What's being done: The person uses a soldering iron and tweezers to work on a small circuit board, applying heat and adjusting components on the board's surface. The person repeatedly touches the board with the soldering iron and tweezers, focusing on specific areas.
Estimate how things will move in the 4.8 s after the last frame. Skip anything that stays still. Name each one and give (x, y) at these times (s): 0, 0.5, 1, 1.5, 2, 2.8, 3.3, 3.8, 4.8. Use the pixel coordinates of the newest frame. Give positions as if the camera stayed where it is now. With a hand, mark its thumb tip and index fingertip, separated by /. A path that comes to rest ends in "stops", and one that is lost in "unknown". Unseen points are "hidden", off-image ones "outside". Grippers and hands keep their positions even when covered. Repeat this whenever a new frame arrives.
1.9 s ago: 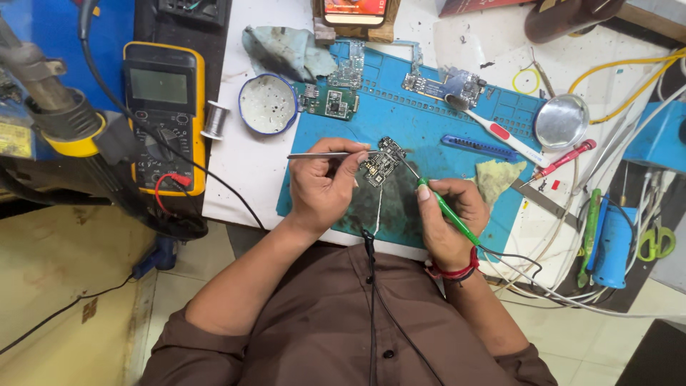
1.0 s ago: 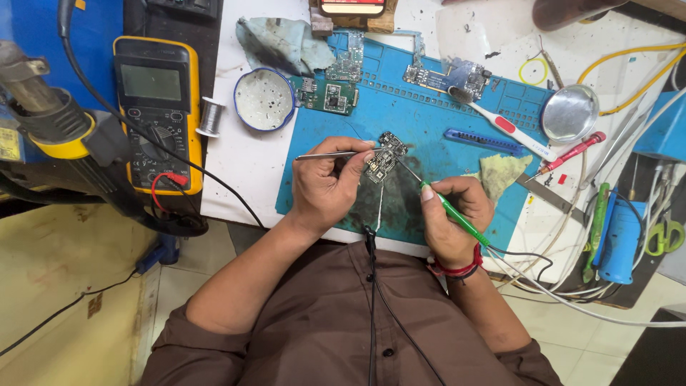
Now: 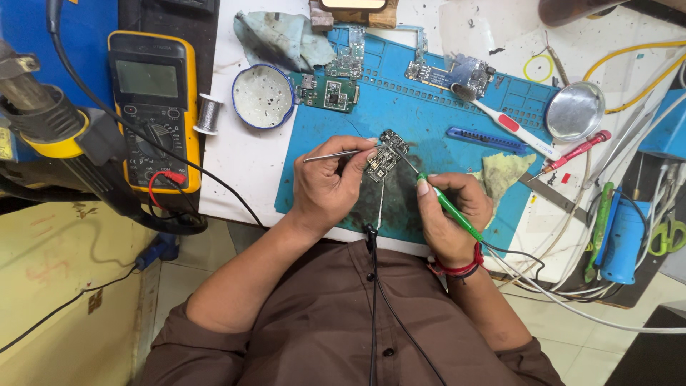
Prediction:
green soldering iron: (446, 203) (446, 204) (446, 205) (463, 186) (463, 180) (464, 186) (448, 205) stops
metal tweezers: (341, 154) (344, 157) (345, 164) (347, 169) (353, 175) (348, 165) stops
left hand: (372, 150)/(371, 141) (373, 153)/(371, 144) (372, 157)/(373, 151) (376, 160)/(376, 155) (381, 164)/(382, 158) (376, 157)/(374, 151) stops
right hand: (425, 182)/(435, 180) (425, 184)/(434, 182) (426, 185)/(433, 181) (447, 171)/(448, 171) (447, 164)/(447, 164) (450, 172)/(449, 167) (431, 185)/(438, 183) (426, 185)/(434, 183) (426, 184)/(431, 182)

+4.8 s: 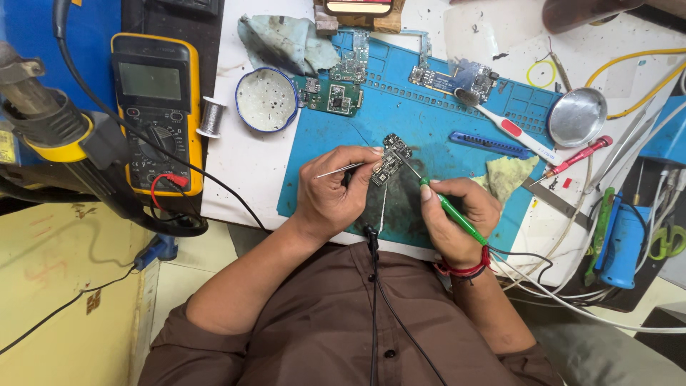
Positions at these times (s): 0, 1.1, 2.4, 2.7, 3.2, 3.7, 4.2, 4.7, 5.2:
green soldering iron: (448, 208) (447, 207) (410, 185) (418, 186) (477, 236) (450, 227) (445, 230) stops
metal tweezers: (348, 166) (348, 167) (312, 185) (314, 212) (333, 181) (343, 182) (346, 187) stops
small black circuit board with white lead: (389, 159) (389, 159) (383, 173) (379, 159) (384, 165) stops
left hand: (377, 161)/(374, 155) (376, 162)/(373, 154) (346, 179)/(342, 167) (345, 210)/(340, 198) (370, 184)/(367, 174) (375, 181)/(372, 173) stops
right hand: (429, 187)/(435, 185) (428, 187)/(434, 186) (405, 196)/(395, 155) (388, 192)/(403, 157) (461, 213)/(464, 205) (432, 210)/(442, 206) stops

